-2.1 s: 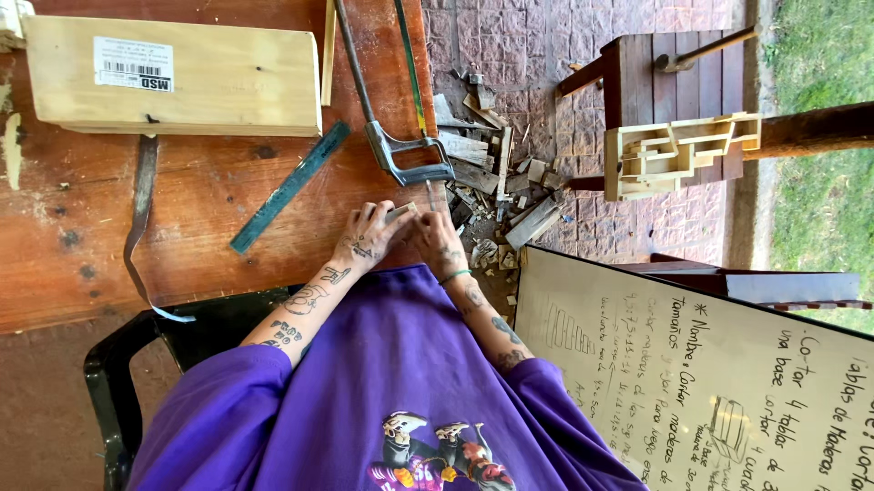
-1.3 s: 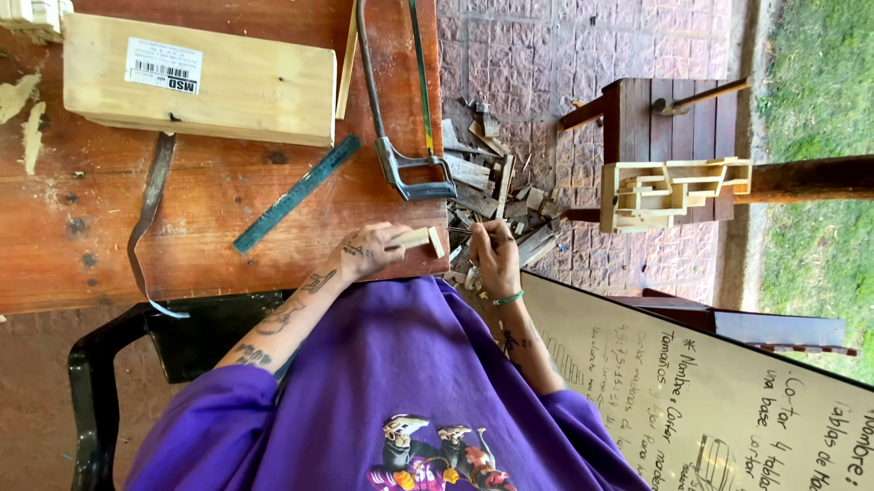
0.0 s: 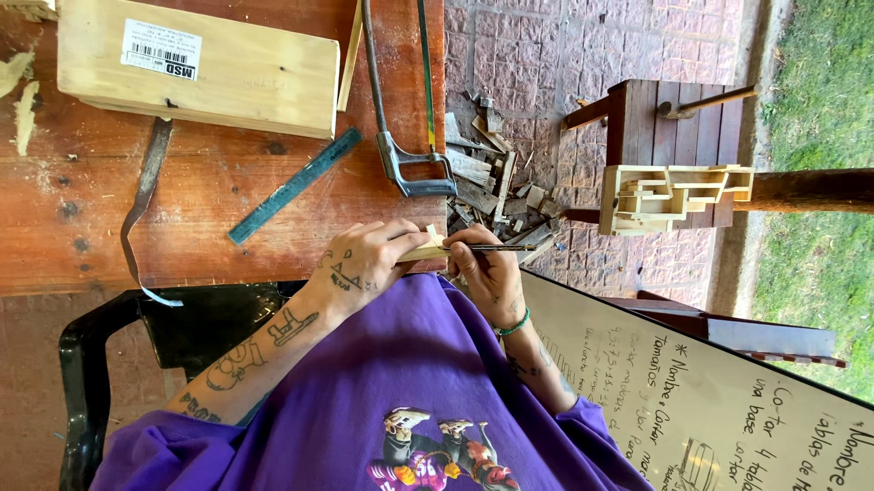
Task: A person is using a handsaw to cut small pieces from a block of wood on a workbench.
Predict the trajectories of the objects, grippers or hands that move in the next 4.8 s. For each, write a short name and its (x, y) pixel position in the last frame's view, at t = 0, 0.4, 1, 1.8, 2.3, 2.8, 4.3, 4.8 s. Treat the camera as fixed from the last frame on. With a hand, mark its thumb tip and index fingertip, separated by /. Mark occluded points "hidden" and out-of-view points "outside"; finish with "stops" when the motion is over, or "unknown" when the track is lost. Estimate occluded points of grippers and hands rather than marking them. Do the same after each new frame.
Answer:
metal hacksaw: (399, 95) (399, 95) (399, 95) (399, 95) (399, 95) (403, 81) (527, 109) (511, 95)
small pale wood block: (423, 251) (423, 250) (420, 245) (383, 235) (357, 226) (358, 218) (448, 166) (450, 165)
dark pen: (489, 247) (487, 245) (481, 241) (190, 152) stops
left hand: (421, 255)/(427, 245) (417, 254)/(422, 245) (418, 255)/(422, 244) (396, 255)/(379, 214) (361, 247)/(344, 210) (380, 257)/(345, 197) (452, 180)/(446, 159) (452, 179)/(449, 159)
right hand: (459, 244)/(446, 243) (456, 241)/(444, 240) (452, 242)/(441, 244) (419, 240)/(422, 230) (394, 232)/(395, 212) (424, 207)/(430, 183) (493, 244)/(495, 274) (483, 231)/(484, 259)

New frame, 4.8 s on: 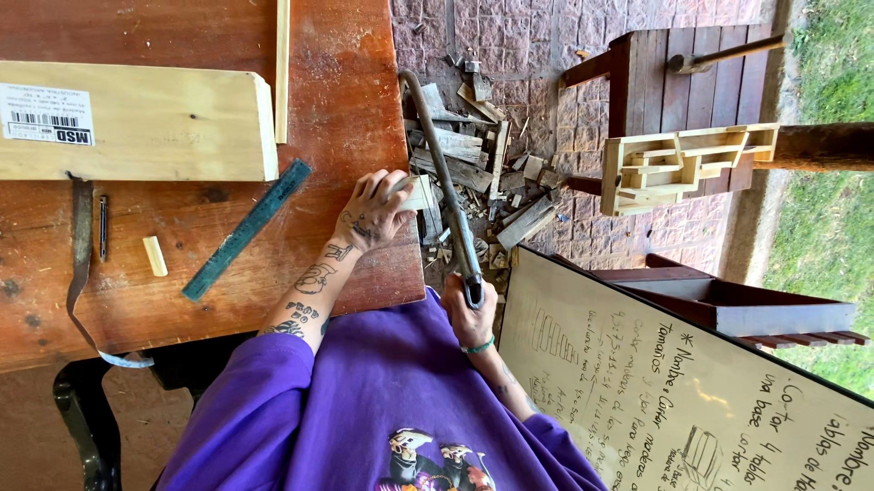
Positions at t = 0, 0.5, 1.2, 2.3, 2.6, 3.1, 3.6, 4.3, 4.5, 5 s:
metal hacksaw: (442, 180) (425, 171) (429, 169) (420, 156) (426, 161) (419, 161) (433, 167) (425, 154) (411, 143) (438, 157)
right hand: (450, 281)/(453, 310) (446, 285)/(450, 315) (449, 279)/(451, 309) (438, 268)/(442, 291) (445, 275)/(444, 302) (444, 275)/(444, 300) (452, 282)/(449, 309) (442, 258)/(439, 280) (435, 245)/(432, 272) (434, 255)/(435, 272)

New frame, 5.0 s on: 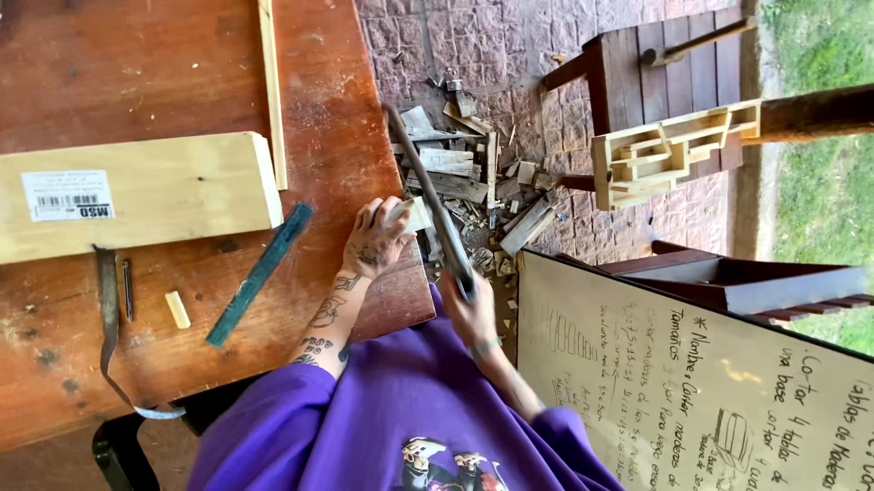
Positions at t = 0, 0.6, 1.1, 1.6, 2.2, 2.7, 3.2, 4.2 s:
metal hacksaw: (432, 199) (454, 227) (452, 234) (448, 227) (428, 177) (435, 180) (438, 184) (424, 172)
small pale wood block: (414, 215) (413, 217) (415, 216) (416, 214) (415, 215) (422, 218) (422, 218) (411, 196)
left hand: (414, 230)/(408, 211) (417, 230)/(412, 210) (416, 229)/(411, 213) (418, 230)/(411, 210) (414, 228)/(413, 210) (421, 231)/(419, 215) (424, 231)/(421, 212) (416, 207)/(410, 194)
right hand: (440, 278)/(443, 294) (466, 320)/(466, 344) (466, 329)/(469, 353) (458, 320)/(462, 341) (435, 245)/(433, 268) (439, 260)/(439, 273) (446, 258)/(449, 272) (437, 273)/(438, 289)

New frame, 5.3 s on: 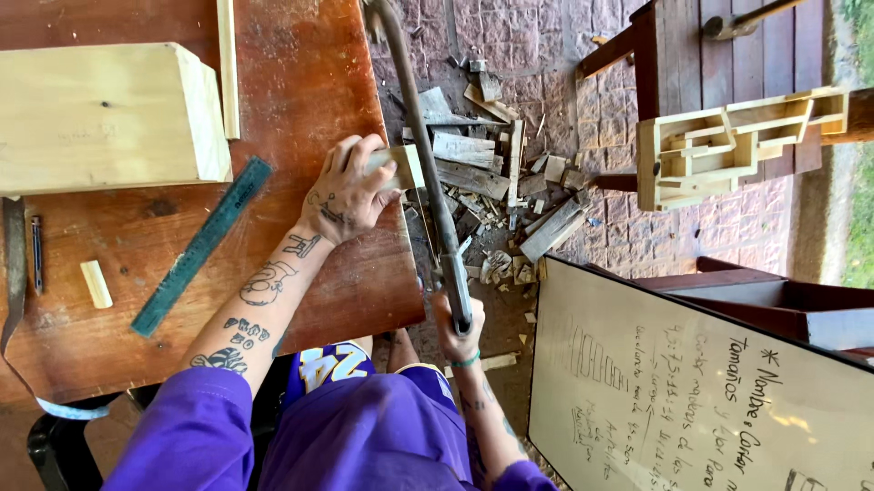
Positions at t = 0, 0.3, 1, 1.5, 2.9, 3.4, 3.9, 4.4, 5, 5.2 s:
metal hacksaw: (429, 170) (424, 142) (416, 136) (413, 134) (421, 136) (448, 213) (459, 234) (431, 182) (426, 130) (433, 147)
left hand: (403, 189)/(393, 166) (402, 189)/(389, 169) (399, 188)/(388, 167) (398, 186)/(388, 165) (398, 177)/(389, 160) (392, 178)/(383, 164) (403, 207)/(392, 184) (399, 188)/(391, 167) (404, 186)/(392, 168) (389, 171)/(377, 176)
right hand: (440, 298)/(442, 317) (436, 264)/(436, 287) (433, 253)/(431, 279) (438, 256)/(437, 281) (436, 249)/(437, 275) (456, 335)/(449, 356) (455, 368)/(452, 390) (439, 311)/(436, 352) (430, 237)/(431, 264) (425, 254)/(422, 285)

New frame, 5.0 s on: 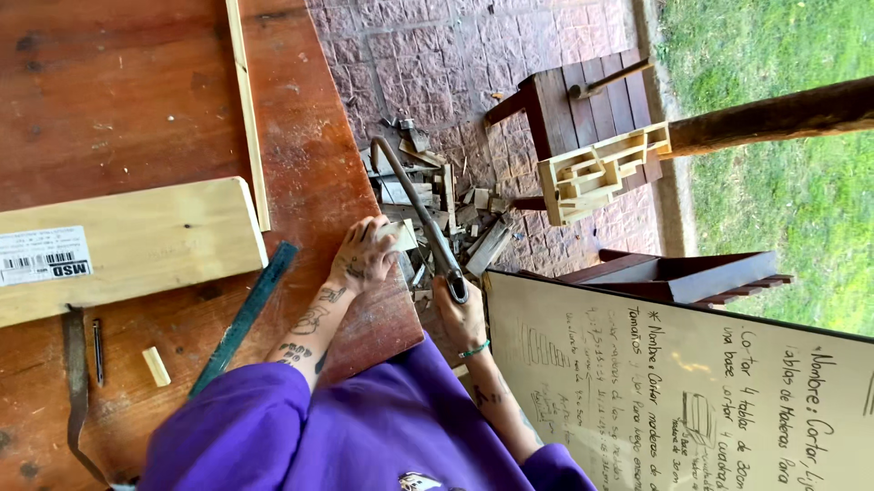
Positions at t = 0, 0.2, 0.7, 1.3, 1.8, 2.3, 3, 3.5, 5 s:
metal hacksaw: (423, 218) (427, 226) (418, 220) (405, 191) (391, 180) (421, 228) (420, 239) (431, 259) (421, 194)
left hand: (401, 250)/(391, 238) (391, 242)/(381, 246) (378, 214)/(378, 224) (375, 207)/(374, 219) (373, 203)/(371, 217) (373, 206)/(373, 213) (372, 209)/(372, 215) (379, 205)/(377, 213) (378, 195)/(378, 206)
right hand: (437, 286)/(441, 302) (433, 296)/(436, 317) (415, 307)/(424, 325) (411, 270)/(421, 287) (403, 257)/(409, 271) (445, 315)/(457, 329) (440, 320)/(437, 324) (445, 361)/(454, 370) (407, 267)/(417, 290)

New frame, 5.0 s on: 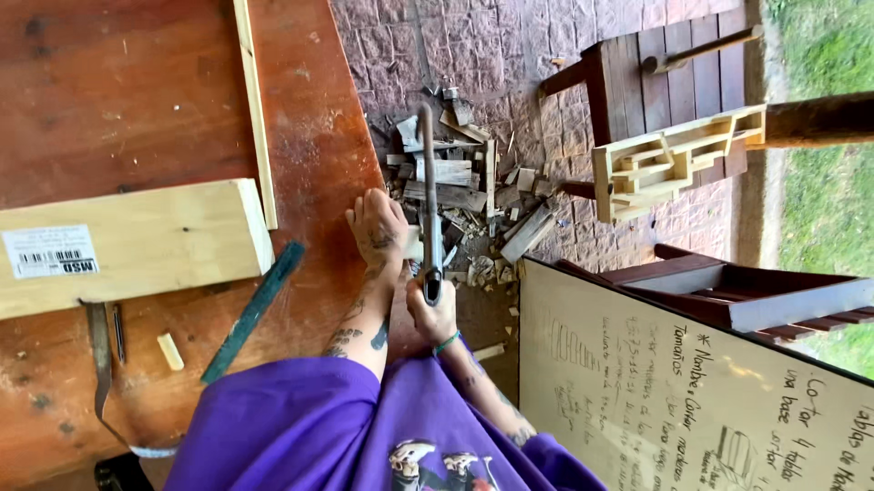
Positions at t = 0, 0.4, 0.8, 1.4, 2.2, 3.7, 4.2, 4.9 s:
metal hacksaw: (430, 205) (415, 192) (430, 219) (442, 250) (423, 221) (419, 222) (408, 194) (437, 242)
right hand: (408, 285)/(415, 312) (416, 282)/(424, 301) (427, 323)/(436, 342) (452, 357)/(458, 373) (422, 312)/(429, 334) (420, 311)/(424, 330) (412, 279)/(417, 296) (447, 340)/(447, 351)

